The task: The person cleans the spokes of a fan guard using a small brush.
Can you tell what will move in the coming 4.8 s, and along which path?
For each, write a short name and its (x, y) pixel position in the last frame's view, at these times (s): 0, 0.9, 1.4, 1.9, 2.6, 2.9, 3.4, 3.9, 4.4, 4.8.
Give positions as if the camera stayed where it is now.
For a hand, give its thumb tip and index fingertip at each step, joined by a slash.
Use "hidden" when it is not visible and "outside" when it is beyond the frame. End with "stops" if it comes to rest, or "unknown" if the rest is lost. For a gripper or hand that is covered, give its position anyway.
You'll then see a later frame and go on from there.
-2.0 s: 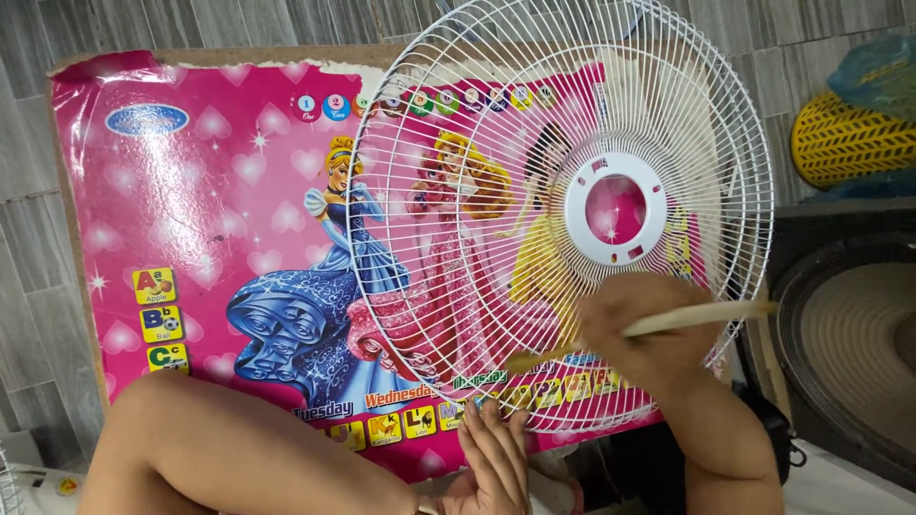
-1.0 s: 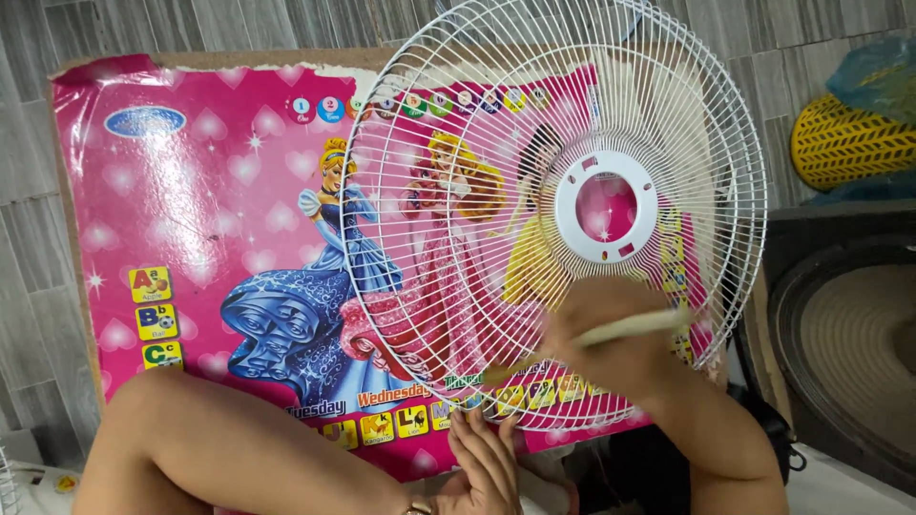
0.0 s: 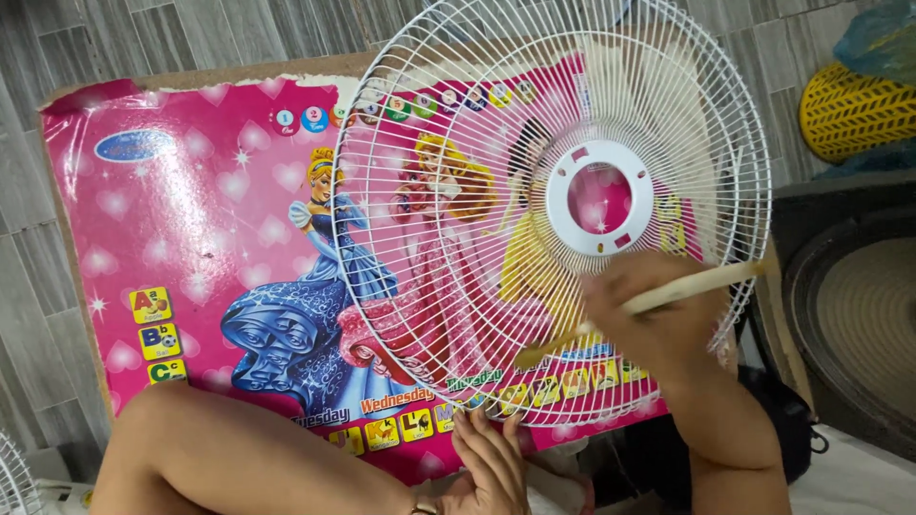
small cream-handled brush: (641, 303) (579, 368) (676, 304) (674, 324) (599, 371) (587, 372) (668, 327) (645, 339) (681, 330) (611, 372)
right hand: (576, 307)/(602, 322) (531, 346)/(566, 360) (649, 309)/(626, 288) (619, 330)/(605, 344) (547, 358)/(581, 381) (538, 367)/(557, 372) (612, 329)/(683, 303) (601, 332)/(643, 330) (610, 321)/(647, 326) (572, 364)/(599, 362)

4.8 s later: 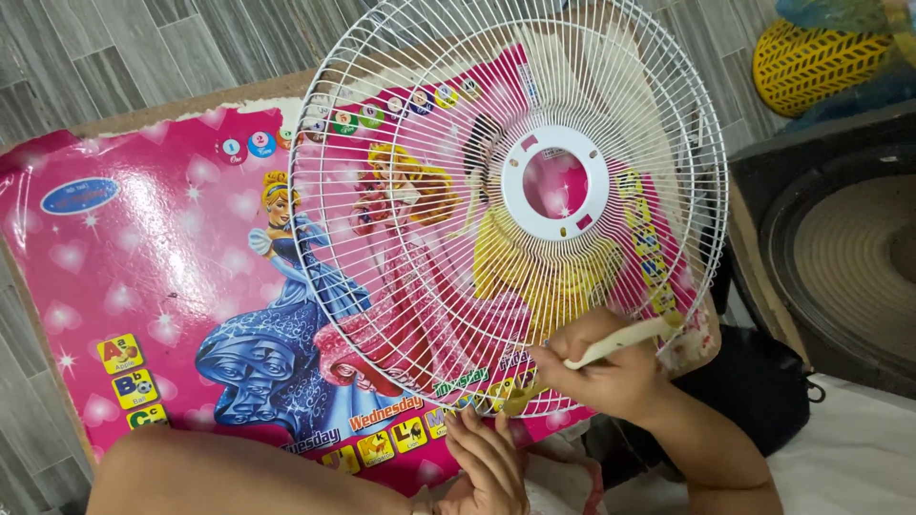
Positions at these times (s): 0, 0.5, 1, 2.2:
small cream-handled brush: (587, 356) (682, 303) (650, 326) (625, 342)
right hand: (548, 353)/(573, 348) (601, 311)/(658, 302) (571, 333)/(606, 324) (577, 332)/(608, 339)

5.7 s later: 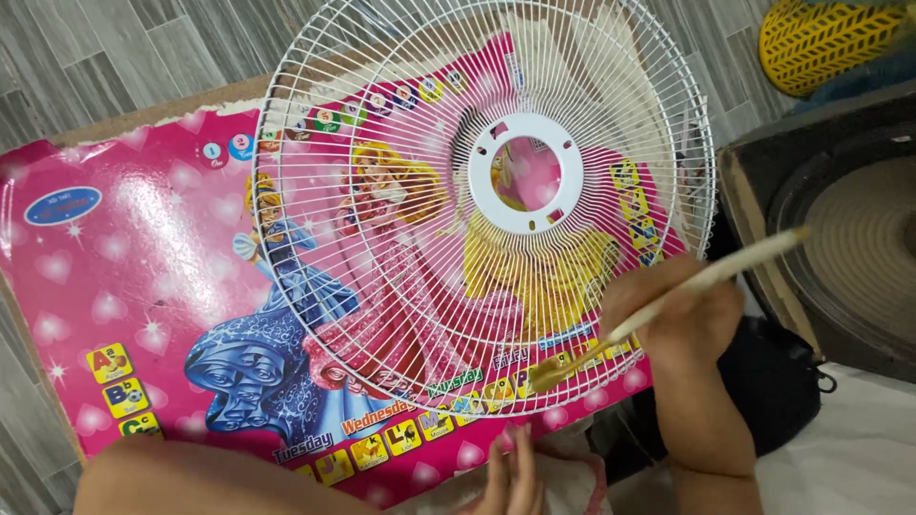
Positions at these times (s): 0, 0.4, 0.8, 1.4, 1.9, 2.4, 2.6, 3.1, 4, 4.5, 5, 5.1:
small cream-handled brush: (658, 306) (667, 291) (647, 298) (722, 285) (676, 312) (649, 325) (700, 281) (668, 279) (696, 283) (641, 289) (658, 287) (601, 313)
left hand: (531, 456)/(530, 430) (526, 431)/(537, 411) (516, 422)/(528, 406) (514, 423)/(528, 407) (514, 417)/(529, 406) (515, 412)/(528, 401) (516, 420)/(516, 408) (515, 413)/(522, 402) (517, 410)/(533, 395) stops
right hand: (664, 314)/(639, 310) (656, 288)/(641, 295) (608, 310)/(605, 304) (713, 283)/(680, 291) (649, 317)/(632, 322) (674, 311)/(642, 325) (674, 293)/(671, 272) (634, 295)/(651, 266) (654, 293)/(684, 270) (601, 311)/(612, 298) (602, 310)/(625, 283) (584, 331)/(604, 316)

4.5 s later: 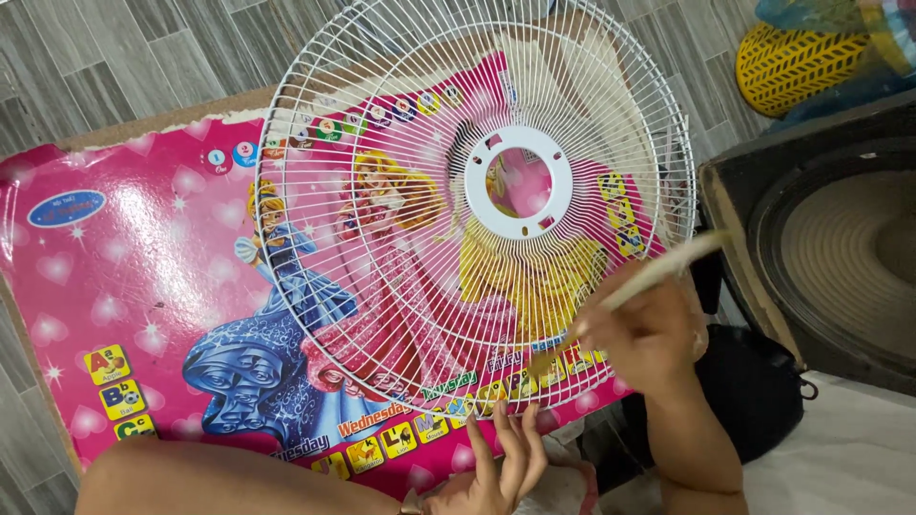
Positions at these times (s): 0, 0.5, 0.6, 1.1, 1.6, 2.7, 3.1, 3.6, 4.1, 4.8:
white wire fan guard: (477, 193) (473, 192) (474, 193) (472, 191) (473, 191) (462, 195) stops
small cream-handled brush: (623, 296) (637, 294) (585, 320) (651, 288) (587, 307) (612, 303) (566, 328) (595, 305) (625, 289) (562, 335)
left hand: (506, 416)/(522, 402) (501, 413)/(521, 402) (505, 415)/(520, 406) (516, 432)/(515, 414) (514, 426)/(520, 405) (495, 430)/(510, 411) (486, 415)/(498, 408) (487, 416)/(507, 402) (496, 423)/(514, 401) (482, 420)/(518, 399)
right hand: (585, 318)/(596, 305) (586, 317)/(606, 290) (570, 338)/(588, 322) (614, 300)/(640, 276) (572, 326)/(587, 289) (568, 337)/(564, 337) (551, 356)/(547, 350) (556, 340)/(551, 335) (584, 312)/(576, 312) (551, 357)/(547, 351)

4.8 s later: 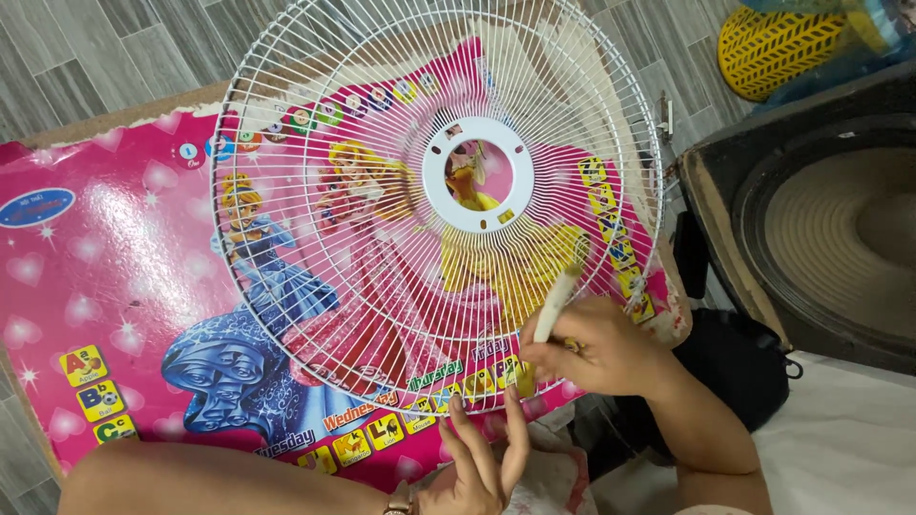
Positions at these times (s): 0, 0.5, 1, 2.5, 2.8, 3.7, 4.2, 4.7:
small cream-handled brush: (547, 323) (544, 321) (590, 285) (571, 305) (575, 298) (609, 288) (635, 244) (594, 297)
right hand: (537, 345)/(532, 340) (539, 349)/(536, 342) (554, 322)/(545, 323) (559, 321)/(554, 314) (560, 318)/(553, 310) (572, 316)/(568, 308) (596, 278)/(584, 279) (568, 325)/(569, 322)

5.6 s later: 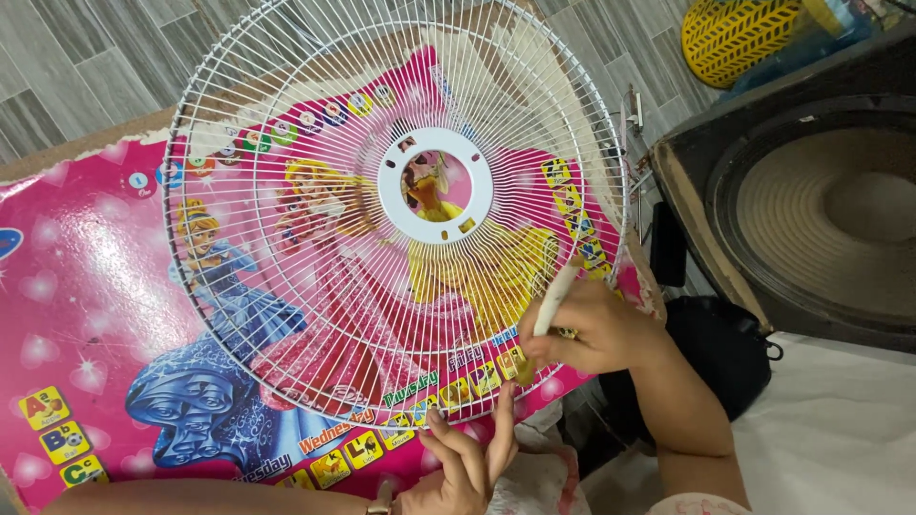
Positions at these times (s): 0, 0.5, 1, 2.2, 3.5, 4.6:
small cream-handled brush: (545, 318) (573, 276) (591, 283) (575, 266) (607, 294) (549, 292)
left hand: (444, 405)/(485, 400) (440, 409)/(484, 401) (440, 411)/(487, 400) (439, 401)/(478, 400) (485, 416)/(509, 407) (457, 412)/(498, 398)
right hand: (532, 340)/(532, 338) (537, 315)/(535, 317) (542, 322)/(537, 323) (544, 309)/(540, 307) (593, 355)/(586, 345) (530, 325)/(543, 309)

